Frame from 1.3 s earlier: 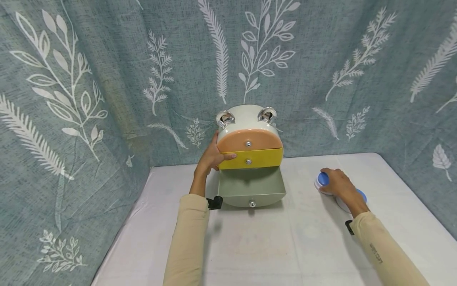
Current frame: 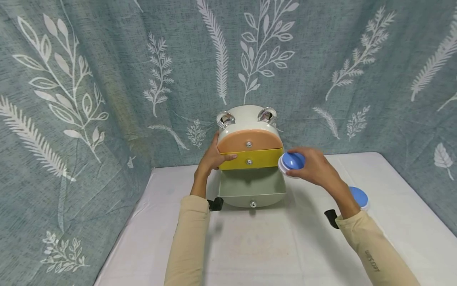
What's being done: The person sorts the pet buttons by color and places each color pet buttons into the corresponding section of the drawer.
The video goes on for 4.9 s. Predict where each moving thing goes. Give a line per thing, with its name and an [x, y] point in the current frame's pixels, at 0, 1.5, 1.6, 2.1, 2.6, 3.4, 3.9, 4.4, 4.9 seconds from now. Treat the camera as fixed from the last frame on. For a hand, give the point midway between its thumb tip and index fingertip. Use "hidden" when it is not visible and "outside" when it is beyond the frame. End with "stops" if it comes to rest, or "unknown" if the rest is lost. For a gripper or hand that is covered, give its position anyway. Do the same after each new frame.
blue pet button with white base: [291, 164] [241, 184] stops
blue pet button with white base: [356, 199] [356, 199] [356, 199] [356, 199] [356, 199] [340, 189] [282, 176] [262, 183] [255, 188]
right hand: [276, 162] [231, 181] [232, 181] [267, 168] [327, 186] [324, 186] [268, 175] [251, 184] [247, 180]

